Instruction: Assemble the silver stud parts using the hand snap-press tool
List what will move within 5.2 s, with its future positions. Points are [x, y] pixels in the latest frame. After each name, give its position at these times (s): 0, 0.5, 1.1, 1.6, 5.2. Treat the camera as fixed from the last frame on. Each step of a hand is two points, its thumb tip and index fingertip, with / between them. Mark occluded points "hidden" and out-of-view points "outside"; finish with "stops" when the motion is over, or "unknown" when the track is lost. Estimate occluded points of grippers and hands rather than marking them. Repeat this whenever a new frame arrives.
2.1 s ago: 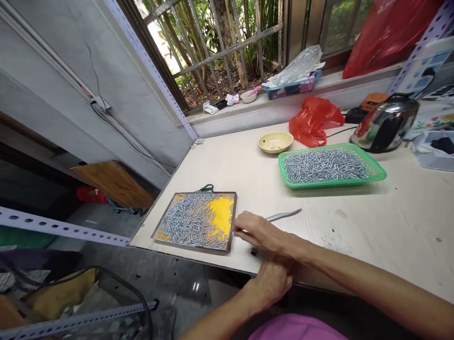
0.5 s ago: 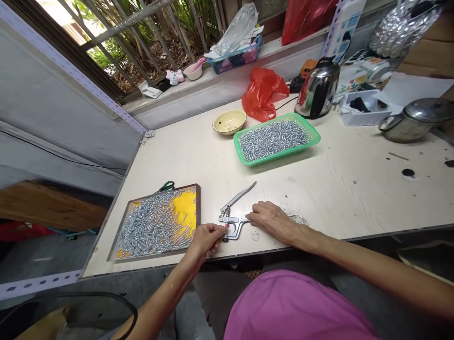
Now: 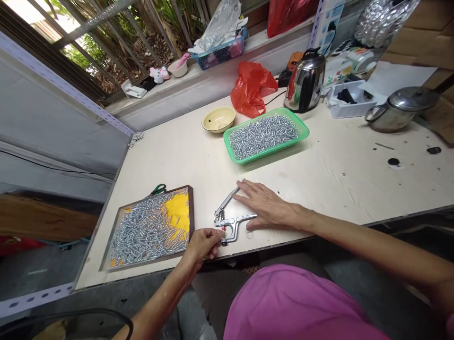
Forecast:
silver hand snap-press tool: [233, 220] [233, 220] [240, 219] [240, 215] [216, 239]
left hand: [227, 231]/[222, 241] [227, 232]/[222, 241] [240, 224]/[239, 203] [240, 218]/[239, 217] unknown
right hand: [249, 228]/[234, 198] [247, 222]/[239, 198] [247, 225]/[240, 206] [242, 215]/[245, 214] unknown

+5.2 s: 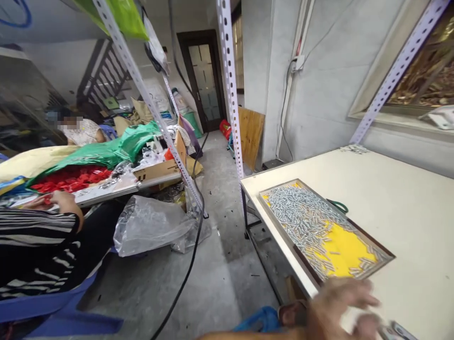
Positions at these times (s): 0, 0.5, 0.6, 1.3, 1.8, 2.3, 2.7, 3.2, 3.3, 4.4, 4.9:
silver hand snap-press tool: [397, 331] [397, 331] [397, 331] outside [432, 332] [423, 328] [429, 330] outside outside outside outside
small silver stud: hidden hidden hidden [361, 253] [396, 303] [381, 327] hidden hidden hidden outside outside

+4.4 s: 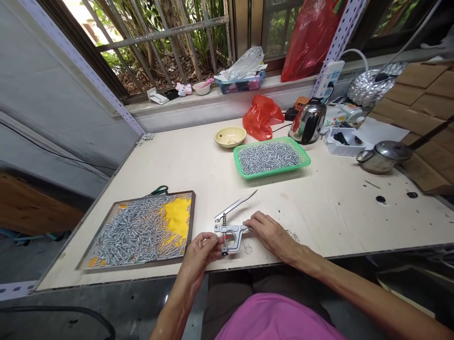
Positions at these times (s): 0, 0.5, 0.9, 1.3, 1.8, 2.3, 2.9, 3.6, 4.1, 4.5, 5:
small silver stud: [219, 239] [223, 239] [222, 242] [209, 225] [242, 149] hidden hidden hidden hidden hidden hidden
left hand: [220, 236]/[215, 238] [226, 241]/[219, 243] [224, 243]/[218, 245] [211, 223]/[204, 224] [246, 149]/[242, 151] [259, 144]/[252, 150] [228, 225]/[225, 231] [233, 241]/[227, 253] [234, 247]/[233, 250] [238, 267]/[243, 265] [233, 244]/[229, 255]
right hand: [252, 228]/[245, 227] [250, 228]/[243, 228] [250, 228]/[242, 227] [250, 228]/[245, 226] [247, 227]/[244, 225] [245, 229]/[240, 229] [250, 229]/[244, 227] [257, 229]/[248, 229] [252, 219]/[249, 221] [242, 203]/[244, 207] [244, 203]/[246, 208]

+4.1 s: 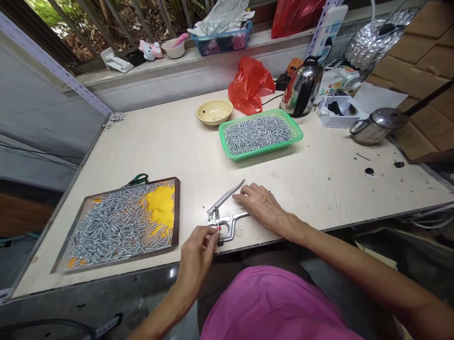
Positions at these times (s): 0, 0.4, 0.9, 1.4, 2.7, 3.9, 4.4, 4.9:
left hand: [222, 234]/[221, 237] [228, 253]/[233, 250] [222, 231]/[218, 241] [225, 233]/[217, 244] [222, 235]/[218, 247] [229, 227]/[227, 224] [192, 213]/[191, 205] [151, 215]/[154, 215]
right hand: [240, 203]/[238, 206] [230, 188]/[232, 192] [231, 188]/[234, 192] [231, 189]/[233, 191] [247, 229]/[241, 209] [232, 222]/[235, 225] [242, 211]/[230, 212] [242, 208]/[234, 209]

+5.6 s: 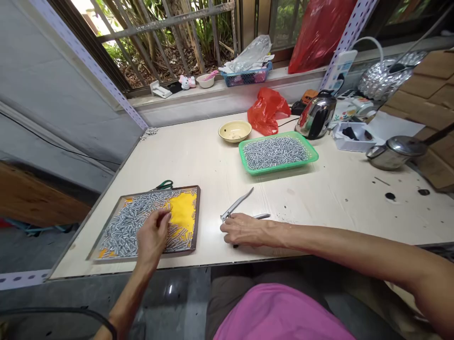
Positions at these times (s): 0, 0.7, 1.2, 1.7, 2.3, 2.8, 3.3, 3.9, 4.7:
silver hand snap-press tool: [237, 212] [241, 223] [241, 222] [242, 223] [243, 223] [242, 224] [243, 231] [246, 237] [242, 227]
small silver stud: [170, 212] [221, 235] [221, 230] [230, 231] [233, 235] [233, 235] [236, 244] [236, 248] hidden
left hand: [172, 216]/[172, 213] [222, 236]/[224, 235] [220, 233]/[223, 234] [234, 230]/[230, 235] [239, 232]/[231, 245] [241, 235]/[230, 245] [243, 243]/[234, 251] [239, 246]/[235, 252] [242, 237]/[236, 221]
right hand: [235, 236]/[237, 241] [264, 183]/[256, 177] [259, 223]/[253, 220] [263, 219]/[259, 223] [264, 220]/[260, 224] [264, 222]/[259, 225] [251, 202]/[248, 204] [261, 211]/[262, 212] [255, 231]/[252, 215]

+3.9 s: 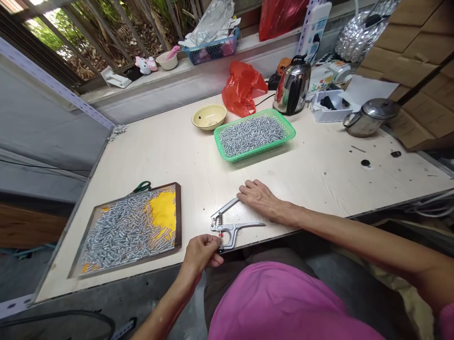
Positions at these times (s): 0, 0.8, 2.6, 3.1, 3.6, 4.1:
silver hand snap-press tool: [232, 227] [227, 218] [219, 208] [213, 223] [214, 221] [216, 220]
left hand: [223, 238]/[221, 244] [225, 230]/[217, 215] [238, 226]/[245, 210] [177, 219]/[182, 213] [172, 215]/[177, 217] [171, 218]/[176, 220]
right hand: [243, 200]/[245, 201] [238, 220]/[234, 206] unknown

